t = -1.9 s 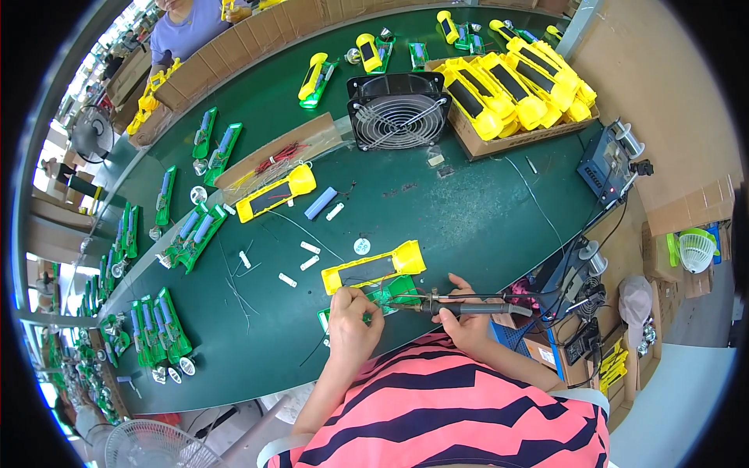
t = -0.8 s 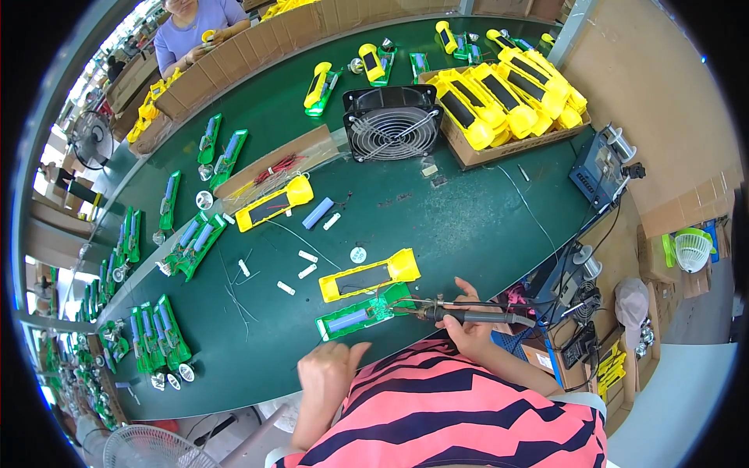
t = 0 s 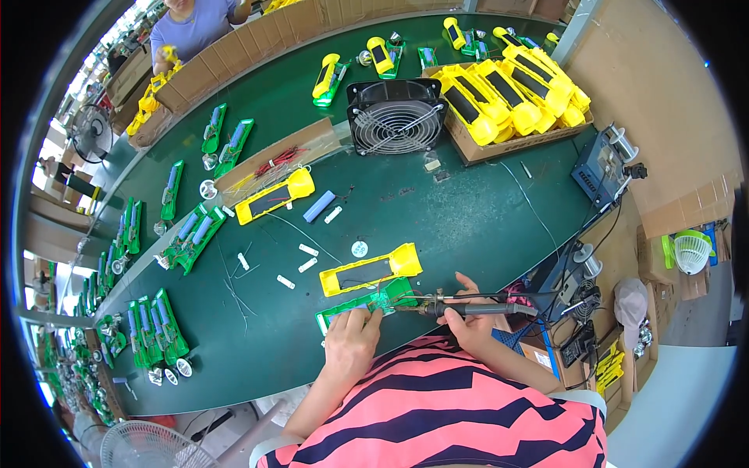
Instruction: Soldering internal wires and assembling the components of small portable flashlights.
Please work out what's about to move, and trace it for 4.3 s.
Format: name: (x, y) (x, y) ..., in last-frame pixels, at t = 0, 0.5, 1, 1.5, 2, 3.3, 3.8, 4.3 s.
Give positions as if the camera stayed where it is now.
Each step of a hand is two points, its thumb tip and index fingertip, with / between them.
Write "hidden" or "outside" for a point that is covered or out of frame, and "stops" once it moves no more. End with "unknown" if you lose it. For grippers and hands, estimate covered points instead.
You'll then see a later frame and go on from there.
soldering iron with solder feeder: (461, 309) (459, 307) (475, 297) (505, 274) (467, 305) (482, 294) (506, 275) (529, 252)
yellow flashlight shell with solar panel: (370, 271) (370, 271) (370, 271) (370, 271) (370, 271) (370, 271) (372, 270) (371, 287)
green flashlight body with battery and reflector: (366, 305) (367, 304) (368, 303) (373, 304) (368, 304) (369, 304) (372, 304) (384, 299)
right hand: (443, 311)/(444, 303) (438, 311)/(442, 302) (455, 300)/(457, 280) (495, 275)/(497, 261) (453, 307)/(454, 295) (464, 297)/(465, 284) (494, 276)/(499, 255) (519, 248)/(527, 232)

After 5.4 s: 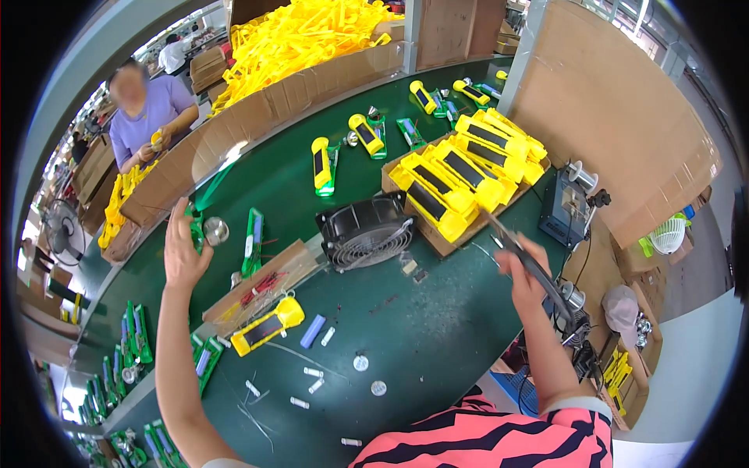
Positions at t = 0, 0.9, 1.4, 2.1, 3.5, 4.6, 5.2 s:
soldering iron with solder feeder: (524, 257) (512, 313) (475, 353) (447, 382) (438, 370) (449, 363) (428, 371)
green flashlight body with battery and reflector: (197, 228) (399, 432) stops
yellow flashlight shell with solar panel: hidden (453, 316) (428, 340) (397, 390) (391, 390) (397, 389) (378, 395)
left hand: (199, 239)/(190, 217) (360, 448)/(360, 441) (411, 410)/(412, 399) (359, 400)/(361, 397) (360, 401)/(361, 400) (361, 399)/(363, 397) (398, 404)/(400, 396)
right hand: (507, 259)/(515, 240) (503, 312)/(507, 298) (465, 355)/(469, 341) (437, 390)/(429, 376) (432, 380)/(428, 367) (441, 385)/(434, 362) (426, 390)/(413, 367)

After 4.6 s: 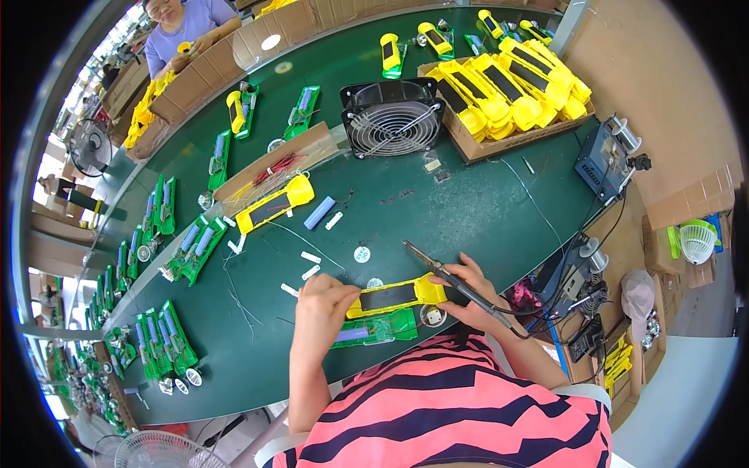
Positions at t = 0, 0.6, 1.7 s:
soldering iron with solder feeder: (454, 281) (431, 284) (448, 271)
yellow flashlight shell with solar panel: (393, 296) (372, 299) (371, 295)
left hand: (353, 297)/(355, 296) (391, 315)/(395, 304) (375, 302)/(377, 300)
right hand: (441, 305)/(438, 275) (424, 306)/(415, 275) (436, 282)/(434, 272)

